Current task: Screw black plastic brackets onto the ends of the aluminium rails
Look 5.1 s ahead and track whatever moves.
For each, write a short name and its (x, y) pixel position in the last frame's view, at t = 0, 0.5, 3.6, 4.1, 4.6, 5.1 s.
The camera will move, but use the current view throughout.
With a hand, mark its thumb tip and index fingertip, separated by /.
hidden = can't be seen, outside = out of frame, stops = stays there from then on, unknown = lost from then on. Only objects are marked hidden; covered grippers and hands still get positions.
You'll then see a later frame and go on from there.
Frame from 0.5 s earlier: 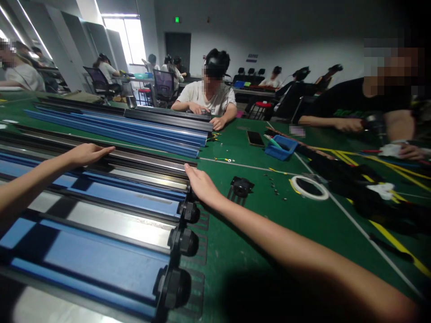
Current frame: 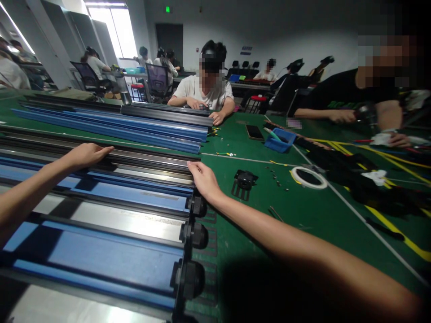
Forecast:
dark aluminium rail: (108, 156) (109, 156) (89, 173) (94, 167) (110, 168) (110, 168)
left hand: (113, 148)/(104, 157) (111, 150)/(105, 157) (94, 163)/(86, 171) (98, 162)/(90, 165) (104, 158)/(100, 164) (191, 158)/(180, 166)
right hand: (188, 161)/(186, 167) (189, 160)/(186, 168) (183, 185)/(181, 187) (235, 141)/(223, 135) (316, 146)/(303, 140) (232, 190)/(241, 181)

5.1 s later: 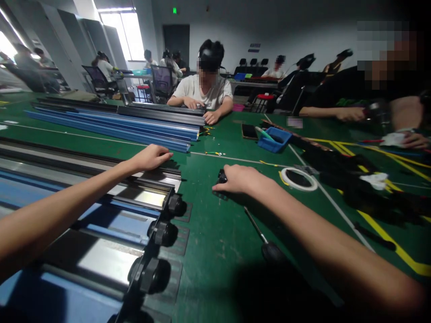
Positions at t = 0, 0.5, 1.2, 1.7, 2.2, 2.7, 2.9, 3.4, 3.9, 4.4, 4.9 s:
black plastic bracket: (223, 177) (208, 181) (191, 183) (184, 184) stops
left hand: (174, 156)/(165, 164) (173, 157)/(165, 166) (172, 157)/(165, 165) (173, 157)/(164, 165) (172, 157)/(165, 165) (171, 157)/(164, 166) (172, 156)/(164, 163) (181, 161)/(170, 169) stops
right hand: (212, 188)/(223, 180) (207, 188)/(205, 171) (190, 192)/(186, 170) (183, 193)/(179, 173) (181, 193)/(179, 172) (192, 175)/(194, 161) (216, 186)/(216, 180) (264, 167)/(263, 166) (261, 176)/(263, 178) (263, 178)/(262, 180) (259, 177)/(263, 181)

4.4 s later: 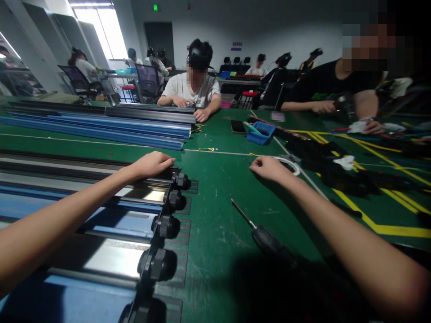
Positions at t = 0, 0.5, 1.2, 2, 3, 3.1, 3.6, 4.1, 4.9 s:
small screw: hidden hidden hidden hidden (237, 168) (232, 170) (224, 189) (227, 192) (228, 195)
right hand: (254, 169)/(253, 170) (250, 168)/(254, 171) (250, 169)/(255, 173) (245, 168)/(252, 170) (238, 167)/(235, 168) (233, 172)/(230, 173) (224, 189)/(221, 188) (227, 190)/(222, 189) (228, 196)/(221, 194)

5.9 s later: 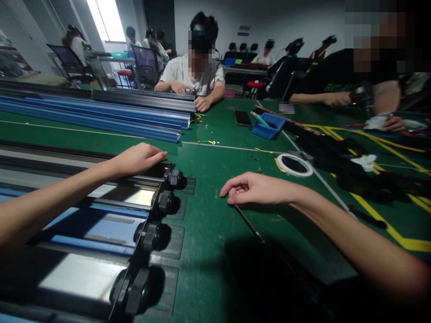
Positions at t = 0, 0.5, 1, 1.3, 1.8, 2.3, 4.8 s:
small screw: (228, 199) (212, 172) (172, 182) (172, 183) (171, 183) (170, 182) hidden
right hand: (228, 203)/(222, 200) (208, 171)/(212, 176) (172, 182)/(177, 181) (175, 182)/(181, 181) stops

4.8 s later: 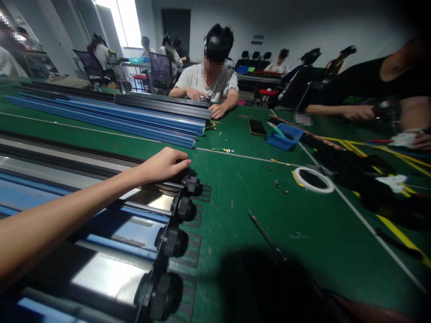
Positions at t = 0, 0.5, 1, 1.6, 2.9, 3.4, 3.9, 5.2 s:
black cordless drill: hidden hidden (378, 203) (289, 197) (278, 190) (281, 178) (281, 179) (275, 187)
left hand: (192, 162)/(179, 169) (192, 163)/(178, 170) (184, 158)/(172, 166) (188, 163)/(175, 171) (180, 172)/(174, 176) stops

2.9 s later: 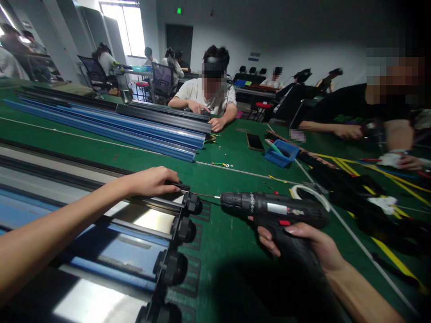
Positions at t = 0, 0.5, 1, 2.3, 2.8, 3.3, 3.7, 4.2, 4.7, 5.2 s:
black cordless drill: (277, 214) (281, 202) (281, 205) (275, 210) (274, 211) (274, 213) stops
right hand: (287, 228)/(258, 221) (287, 219)/(263, 214) (286, 224)/(263, 217) (279, 225)/(257, 219) (279, 225)/(254, 218) (278, 227)/(252, 220) stops

